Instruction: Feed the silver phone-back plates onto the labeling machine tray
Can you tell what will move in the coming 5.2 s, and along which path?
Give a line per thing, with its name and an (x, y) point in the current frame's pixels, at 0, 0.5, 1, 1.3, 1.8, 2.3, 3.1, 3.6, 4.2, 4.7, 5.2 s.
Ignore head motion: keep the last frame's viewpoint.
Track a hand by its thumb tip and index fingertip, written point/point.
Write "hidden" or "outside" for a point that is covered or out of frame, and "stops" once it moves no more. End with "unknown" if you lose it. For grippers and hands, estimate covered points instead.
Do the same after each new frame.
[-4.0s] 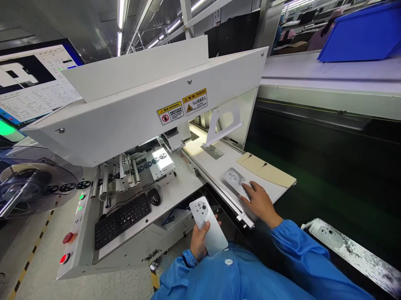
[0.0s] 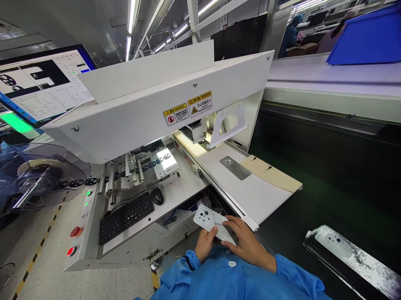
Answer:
silver phone-back plate: (215, 224) (215, 224) (215, 224) (215, 224) (215, 224) (215, 224) (219, 220) (248, 185) (252, 184) (255, 181) (256, 180)
right hand: (222, 241)/(221, 223) (222, 241)/(221, 224) (221, 241)/(221, 224) (222, 241)/(221, 224) (222, 241)/(221, 224) (221, 241)/(221, 224) (226, 235)/(225, 220) (252, 195)/(256, 187) (239, 201)/(242, 191) (241, 197)/(245, 188) (242, 196)/(247, 186)

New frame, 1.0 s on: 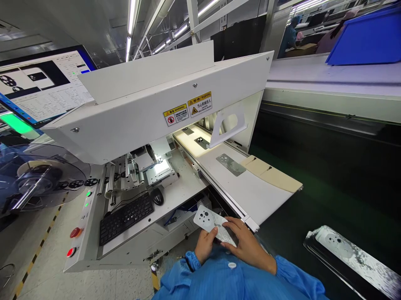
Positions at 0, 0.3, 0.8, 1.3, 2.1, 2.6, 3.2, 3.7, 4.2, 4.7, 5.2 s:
silver phone-back plate: (215, 225) (215, 225) (215, 224) (215, 225) (219, 221) (249, 185) (252, 184) (256, 181) (257, 181) (258, 176) (258, 176)
right hand: (222, 242)/(221, 225) (222, 242)/(221, 224) (222, 242)/(221, 225) (222, 241)/(221, 224) (226, 235)/(225, 221) (252, 195)/(256, 188) (239, 201)/(242, 192) (241, 198)/(245, 188) (242, 197)/(247, 187) (256, 199)/(255, 191) (352, 272)/(356, 246)

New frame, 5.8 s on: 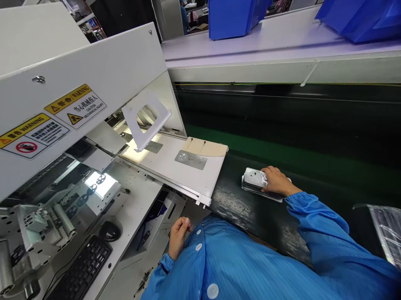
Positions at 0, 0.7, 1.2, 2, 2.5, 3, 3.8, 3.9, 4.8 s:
silver phone-back plate: (263, 180) (250, 172) (167, 227) (160, 244) (160, 237) (167, 231) (167, 230) (167, 230) (171, 228)
bunch of silver phone-back plates: (263, 182) (250, 173) (176, 220) (171, 232) stops
left hand: (187, 219)/(189, 228) (193, 219)/(193, 222) (160, 215)/(160, 203) (153, 224)/(159, 208) (167, 224)/(174, 212) (166, 223)/(168, 212) (172, 223)/(171, 211) stops
right hand: (263, 189)/(260, 172) (250, 183)/(249, 166) (181, 236)/(174, 200) (185, 229)/(183, 229) (184, 225)/(188, 220) (187, 214)/(191, 212) (189, 228)/(181, 214) (189, 229)/(182, 215) (191, 229)/(184, 216)

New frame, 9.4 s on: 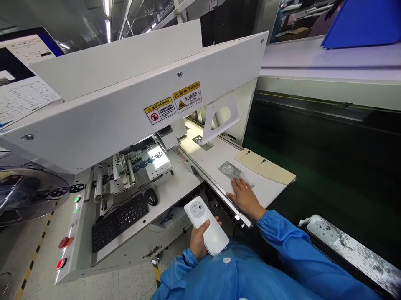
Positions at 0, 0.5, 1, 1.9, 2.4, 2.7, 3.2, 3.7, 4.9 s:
silver phone-back plate: (236, 175) (237, 172) (244, 175) (243, 169) (244, 169) (245, 169) (237, 169) stops
silver phone-back plate: (206, 226) (206, 226) (205, 225) (204, 226) (204, 225) (205, 226) (205, 226) (205, 227) (214, 226)
right hand: (227, 191)/(230, 181) (225, 188)/(230, 178) (231, 194)/(238, 183) (228, 186)/(234, 176) (229, 186)/(235, 176) (228, 192)/(233, 181) (228, 191)/(234, 181) (227, 188)/(232, 180) (222, 226)/(220, 222)

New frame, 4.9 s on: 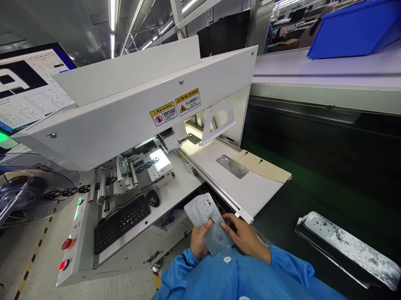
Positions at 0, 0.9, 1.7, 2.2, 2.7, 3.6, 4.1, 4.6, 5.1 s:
silver phone-back plate: (215, 223) (215, 219) (212, 221) (214, 220) (212, 217) (213, 218) (235, 189) (247, 181) (244, 177)
right hand: (223, 222)/(220, 219) (227, 215)/(220, 213) (225, 219)/(220, 212) (229, 217)/(221, 210) (218, 234)/(218, 212) (220, 232)/(219, 214) (238, 199)/(239, 190) (237, 196)/(239, 187) (233, 191)/(237, 181)

